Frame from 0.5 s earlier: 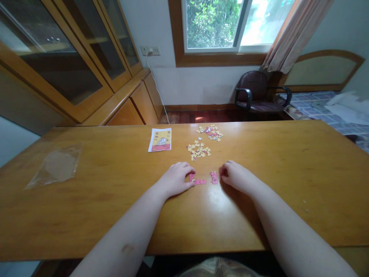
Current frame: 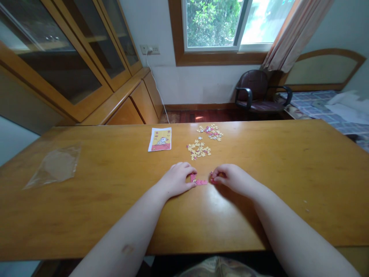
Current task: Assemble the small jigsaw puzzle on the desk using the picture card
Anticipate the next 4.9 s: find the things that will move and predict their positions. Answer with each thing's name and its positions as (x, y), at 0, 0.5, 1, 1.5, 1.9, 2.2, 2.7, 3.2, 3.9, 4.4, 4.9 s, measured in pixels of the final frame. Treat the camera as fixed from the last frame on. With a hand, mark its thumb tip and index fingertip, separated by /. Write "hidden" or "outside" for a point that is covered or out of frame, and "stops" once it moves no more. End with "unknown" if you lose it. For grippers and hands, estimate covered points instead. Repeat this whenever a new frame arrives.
right hand: (215, 179)/(213, 181) (209, 181)/(207, 183) (211, 185)/(208, 184) (210, 181)/(209, 181) (210, 180)/(209, 180) (211, 180)/(210, 181) (216, 179)/(217, 178) (214, 180)/(217, 181) (213, 181)/(214, 180) (216, 183)/(214, 172) (216, 184)/(215, 176)

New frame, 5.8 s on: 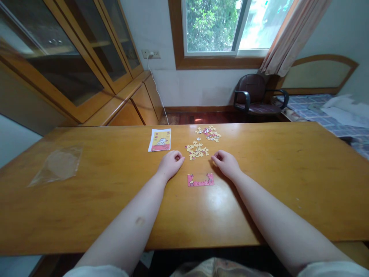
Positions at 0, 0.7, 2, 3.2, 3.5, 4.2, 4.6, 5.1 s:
yellow puzzle piece: hidden hidden hidden hidden hidden (203, 153) (203, 157) (202, 161)
left hand: (183, 158)/(180, 161) (178, 145)/(179, 148) (187, 150)/(187, 152) (189, 156)/(191, 155) (189, 155)/(190, 155) (187, 152)/(188, 152) stops
right hand: (213, 158)/(215, 162) (213, 147)/(215, 150) (200, 142)/(201, 137) (210, 153)/(206, 152) (211, 152)/(207, 152) (205, 157)/(202, 157) (205, 159)/(207, 160) (205, 161)/(202, 160)

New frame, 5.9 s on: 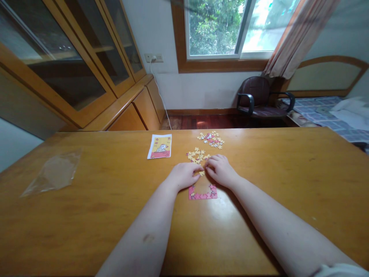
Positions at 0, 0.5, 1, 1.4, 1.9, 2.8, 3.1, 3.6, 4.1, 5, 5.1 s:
yellow puzzle piece: (202, 173) (195, 177) (193, 178) (192, 178) (192, 182) stops
left hand: (199, 175)/(203, 171) (193, 178)/(194, 176) (192, 179)/(194, 177) (192, 180)/(193, 176) (193, 181)/(191, 178) (192, 183)/(191, 181) (191, 183)/(192, 180) (191, 183)/(190, 179) (190, 169)/(187, 169) (190, 179)/(189, 175) (190, 170)/(187, 172)
right hand: (207, 168)/(206, 169) (208, 165)/(207, 167) (193, 211)/(197, 197) (192, 203)/(199, 196) (193, 203)/(198, 196) (194, 202)/(196, 194) (194, 201)/(196, 195) (194, 201)/(197, 196) (194, 199)/(197, 194) (194, 194)/(198, 191) (194, 194)/(197, 189)

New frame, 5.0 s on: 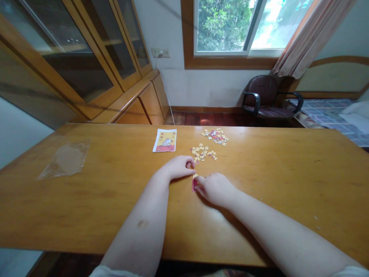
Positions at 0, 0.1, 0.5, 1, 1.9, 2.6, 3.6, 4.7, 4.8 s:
yellow puzzle piece: hidden hidden hidden (198, 145) (200, 146) (217, 173) (214, 176) stops
left hand: (193, 172)/(193, 169) (194, 164)/(191, 166) (192, 152)/(188, 157) (192, 152)/(188, 157) (192, 152)/(189, 157) (246, 228)/(237, 202) (241, 224)/(226, 196) (238, 211)/(226, 189) (219, 196)/(218, 185)
right hand: (197, 187)/(201, 184) (197, 187)/(200, 183) (202, 159)/(202, 158) (199, 151)/(196, 149) (202, 150)/(200, 149) (217, 174)/(217, 171) (217, 176)/(214, 174) stops

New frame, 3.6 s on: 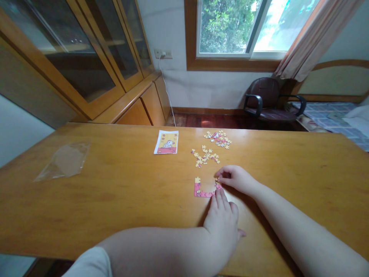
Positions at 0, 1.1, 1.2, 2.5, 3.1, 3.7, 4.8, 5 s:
left hand: (244, 232)/(228, 201) (241, 218)/(229, 194) (222, 202)/(220, 190) (194, 176)/(198, 178) (194, 165)/(199, 160) (193, 164)/(198, 157) (189, 161)/(195, 159) (190, 162)/(195, 162)
right hand: (219, 181)/(216, 179) (219, 181)/(216, 179) (219, 181)/(216, 179) (220, 181)/(216, 184) (226, 154)/(224, 155) (210, 169)/(207, 160) (208, 170)/(207, 171) (208, 171)/(206, 170)

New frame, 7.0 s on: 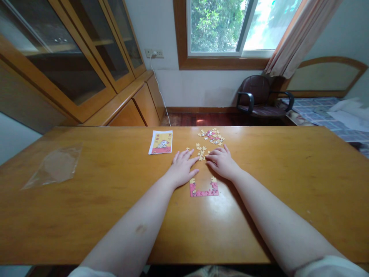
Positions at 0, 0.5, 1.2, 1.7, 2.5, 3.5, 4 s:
yellow puzzle piece: hidden hidden hidden hidden (212, 158) (201, 166) (202, 165)
left hand: (197, 170)/(199, 158) (194, 166)/(194, 156) (197, 170)/(197, 158) (186, 158)/(186, 151) (193, 166)/(195, 158) (197, 168)/(198, 168) (199, 168)/(200, 167)
right hand: (207, 162)/(205, 160) (204, 168)/(200, 161) (210, 158)/(207, 157) (210, 160)/(206, 163) (216, 154)/(215, 156) (204, 165)/(203, 165) (206, 162)/(204, 163)

